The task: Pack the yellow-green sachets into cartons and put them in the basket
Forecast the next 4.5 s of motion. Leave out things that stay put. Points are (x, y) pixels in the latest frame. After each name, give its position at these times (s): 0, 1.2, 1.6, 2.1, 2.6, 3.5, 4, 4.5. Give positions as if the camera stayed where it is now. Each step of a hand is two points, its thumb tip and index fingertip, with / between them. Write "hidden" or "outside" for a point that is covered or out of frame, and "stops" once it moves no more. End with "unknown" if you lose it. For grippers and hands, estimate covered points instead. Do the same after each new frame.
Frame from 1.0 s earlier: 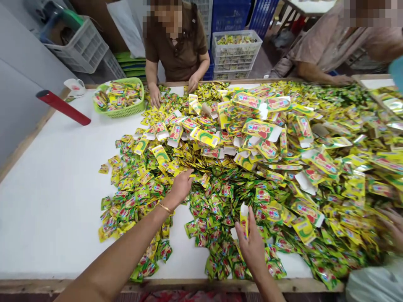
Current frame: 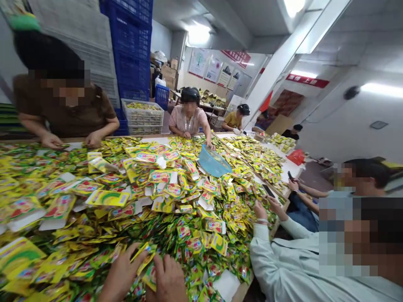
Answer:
yellow-green carton: (151, 274) (149, 275) (149, 277) (146, 269) (147, 265) (156, 241) (212, 163) hidden
yellow-green carton: hidden hidden hidden hidden hidden (180, 301) (180, 301) (177, 288)
yellow-green sachets: (142, 254) (137, 258) (139, 266) (141, 258) (142, 253) hidden hidden hidden
left hand: (144, 247)/(145, 247) (145, 260)/(152, 258) (147, 271)/(153, 263) (142, 267)/(146, 253) (146, 256)/(143, 256) (156, 250)/(160, 237) outside/(161, 297) outside/(196, 295)
right hand: (143, 287)/(152, 255) (145, 282)/(150, 248) (138, 295)/(148, 250) (146, 279)/(151, 246) (142, 275)/(150, 243) (159, 250)/(162, 226) (211, 159)/(218, 158) unknown

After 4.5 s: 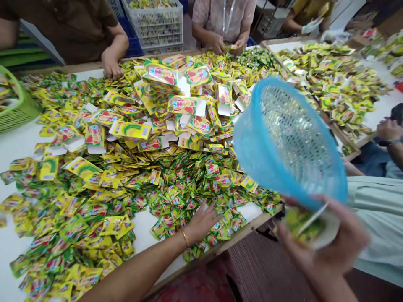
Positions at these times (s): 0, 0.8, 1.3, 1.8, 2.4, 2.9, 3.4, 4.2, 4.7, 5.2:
yellow-green carton: (207, 210) (234, 234) (224, 228) stops
left hand: (211, 225)/(223, 217) (231, 247)/(240, 230) (167, 247)/(168, 229) (91, 272)/(81, 273) (53, 244)/(50, 240) (68, 226)/(63, 214) (108, 147)/(121, 146) (16, 301)/(8, 294) outside outside

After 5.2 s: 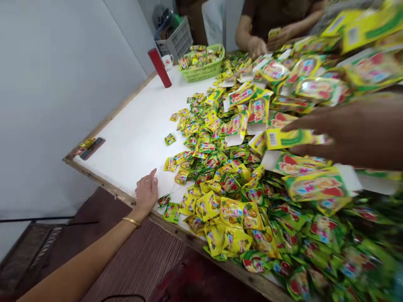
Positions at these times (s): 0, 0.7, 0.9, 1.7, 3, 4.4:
yellow-green carton: (320, 185) (320, 185) (320, 185) (323, 179) (241, 207) (238, 213)
yellow-green sachets: (171, 213) (171, 212) (169, 213) (172, 202) (236, 206) hidden
left hand: (152, 179)/(153, 171) (182, 197)/(181, 195) (168, 210)/(168, 206) (174, 202)/(175, 197) (231, 212)/(223, 216) (232, 214)/(231, 222)
right hand: (279, 133)/(283, 131) (283, 242)/(285, 222) (279, 231)/(281, 214) (304, 180)/(378, 167) (234, 230)/(247, 213) (231, 227)/(252, 215)

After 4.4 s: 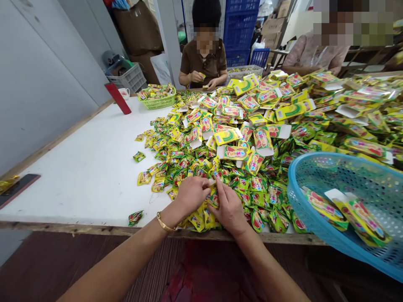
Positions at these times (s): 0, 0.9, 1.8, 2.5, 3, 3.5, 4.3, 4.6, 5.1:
yellow-green carton: (213, 194) (371, 172) (382, 220) stops
yellow-green carton: (232, 153) (232, 153) (216, 185) (217, 191) (219, 193) (211, 189) (213, 193) (335, 172) (324, 190)
yellow-green sachets: hidden (212, 168) (189, 170) (208, 183) (213, 182) hidden hidden hidden hidden
yellow-green sachets: hidden hidden hidden hidden hidden hidden hidden (206, 163) (209, 140)
left hand: (208, 188)/(208, 194) (216, 172)/(213, 170) (196, 165)/(192, 171) (211, 183)/(209, 187) (220, 184)/(217, 186) unknown
right hand: (209, 200)/(218, 179) (341, 170)/outside (216, 194)/(217, 172) (215, 195)/(222, 175) (215, 197)/(222, 175) (211, 200)/(220, 174) (213, 199)/(218, 178) (311, 175)/(360, 151) (236, 164)/(237, 150)

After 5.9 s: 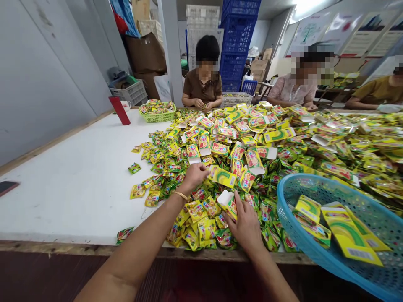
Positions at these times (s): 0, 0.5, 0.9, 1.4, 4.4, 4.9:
yellow-green carton: (228, 204) (229, 202) (225, 205) (230, 209) (217, 211) (219, 215)
yellow-green carton: (222, 176) (214, 189) stops
yellow-green sachets: (208, 170) (197, 184) (183, 172) (217, 192) hidden hidden
left hand: (209, 173)/(206, 176) (198, 192)/(198, 192) (190, 175)/(186, 176) (222, 195)/(219, 191) unknown
right hand: (225, 209)/(235, 190) (225, 210)/(236, 191) (223, 213)/(230, 194) (224, 214)/(233, 194) (207, 224)/(223, 199) unknown

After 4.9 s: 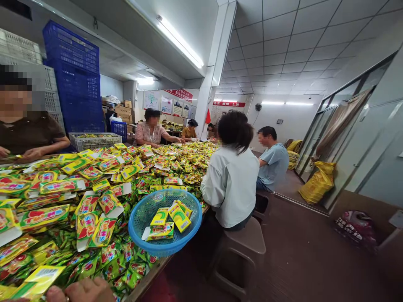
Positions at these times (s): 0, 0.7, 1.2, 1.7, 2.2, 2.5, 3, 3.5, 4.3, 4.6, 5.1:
yellow-green carton: outside outside (156, 202) (165, 213) stops
yellow-green carton: (39, 281) (39, 281) (22, 301) (62, 287) (126, 251) (126, 254) (90, 277) (75, 289) (64, 296) (71, 293) outside
yellow-green sachets: hidden hidden hidden hidden outside (92, 260) (33, 264) (39, 281) (48, 284) (60, 279) hidden

